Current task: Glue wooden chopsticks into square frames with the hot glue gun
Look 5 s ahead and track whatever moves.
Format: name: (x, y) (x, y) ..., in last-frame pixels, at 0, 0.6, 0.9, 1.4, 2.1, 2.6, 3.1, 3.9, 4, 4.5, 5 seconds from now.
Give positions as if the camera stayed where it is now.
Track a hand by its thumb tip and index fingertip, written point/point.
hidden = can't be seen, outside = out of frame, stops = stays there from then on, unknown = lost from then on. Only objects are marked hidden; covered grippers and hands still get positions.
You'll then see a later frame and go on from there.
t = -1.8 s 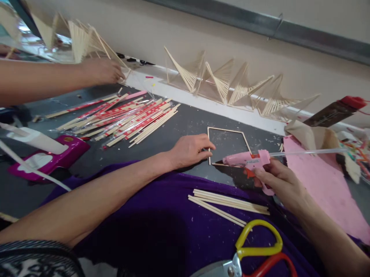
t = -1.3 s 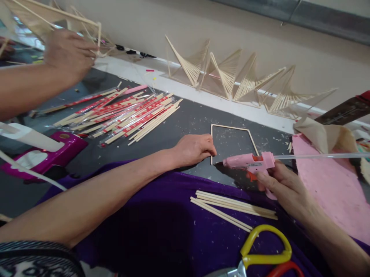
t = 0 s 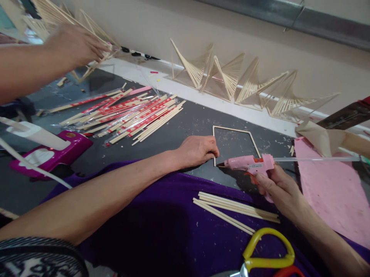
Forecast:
pink hot glue gun: (256, 164) (255, 164) (265, 160) (362, 163) (329, 172) (330, 177) stops
left hand: (215, 155)/(217, 159) (214, 155)/(217, 158) (214, 155)/(217, 158) (217, 153)/(217, 155) (216, 154)/(217, 157) (215, 155)/(217, 158) (217, 156)/(219, 158) (218, 157)/(218, 158) (218, 156)/(218, 158) (217, 156)/(219, 157) (220, 167)/(221, 166)
right hand: (257, 175)/(257, 179) (256, 176)/(257, 180) (267, 169)/(260, 172) (369, 171)/(365, 171) (326, 175)/(324, 172) (237, 167)/(232, 167) (236, 168)/(230, 168) stops

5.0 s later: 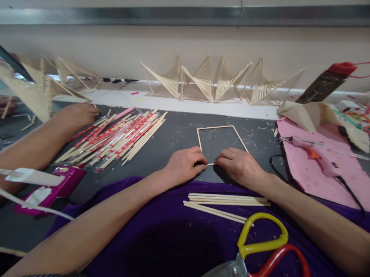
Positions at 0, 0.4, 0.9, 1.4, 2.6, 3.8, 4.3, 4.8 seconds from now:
left hand: (206, 167)/(207, 166) (205, 165)/(207, 166) (206, 164)/(207, 166) (206, 163)/(207, 166) (198, 161)/(203, 158) (201, 159)/(202, 161) (201, 159)/(202, 162) (195, 155)/(200, 157)
right hand: (221, 164)/(218, 167) (221, 163)/(217, 167) (221, 163)/(217, 167) (223, 161)/(219, 162) (251, 166)/(246, 166) (248, 162)/(244, 166) (248, 161)/(244, 166) (252, 162)/(244, 164)

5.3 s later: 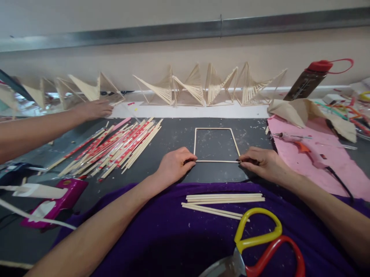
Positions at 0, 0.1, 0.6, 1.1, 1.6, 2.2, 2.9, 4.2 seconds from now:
left hand: (194, 162)/(198, 161) (195, 162)/(198, 162) (196, 161)/(198, 161) (196, 160)/(198, 161) (196, 161)/(198, 162) (196, 162)/(197, 162) (195, 162)/(198, 163) (239, 159)/(238, 157)
right hand: (245, 164)/(241, 164) (244, 164)/(240, 164) (244, 162)/(241, 164) (243, 160)/(240, 163) (247, 156)/(238, 151) (202, 159)/(206, 159) (275, 95)/(273, 94) (248, 161)/(244, 161)

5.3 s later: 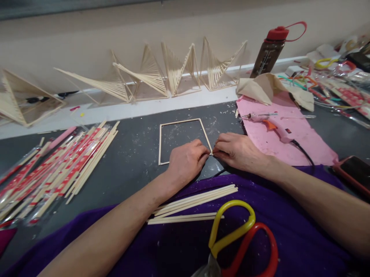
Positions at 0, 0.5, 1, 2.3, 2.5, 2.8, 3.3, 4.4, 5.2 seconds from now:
pink hot glue gun: (273, 122) (273, 122) (273, 122) (273, 122) (273, 122) (273, 122) (273, 121) (272, 109) (269, 107)
left hand: (209, 155)/(209, 155) (210, 155)/(210, 156) (211, 153)/(209, 156) (203, 153)/(208, 147) (200, 148)/(203, 144) (204, 151)/(206, 149) (204, 153)/(207, 152) (219, 131)/(219, 123) (224, 134)/(225, 135)
right hand: (216, 153)/(215, 154) (215, 153)/(216, 155) (215, 152)/(216, 156) (219, 149)/(221, 151) (221, 149)/(222, 151) (237, 133)/(236, 136) (275, 130)/(280, 130) (278, 123)/(274, 124) (274, 121)/(275, 127)

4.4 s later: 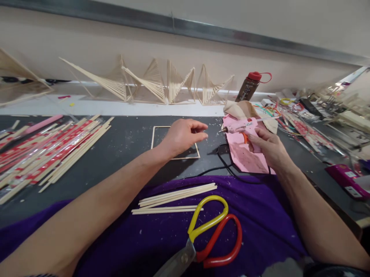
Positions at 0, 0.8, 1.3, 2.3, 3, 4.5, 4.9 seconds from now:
pink hot glue gun: (246, 127) (244, 125) (246, 123) (249, 123) (244, 133) (227, 148) (226, 148)
left hand: (206, 137)/(207, 131) (211, 140)/(211, 142) (212, 141)/(213, 141) (211, 141)/(213, 142) (194, 154)/(195, 152) (193, 157)/(192, 159) (192, 157)/(191, 159)
right hand: (249, 137)/(247, 138) (246, 135)/(248, 140) (251, 131)/(247, 138) (251, 133)/(250, 137) (245, 140)/(239, 138) (227, 157)/(229, 159) (227, 158)/(228, 160)

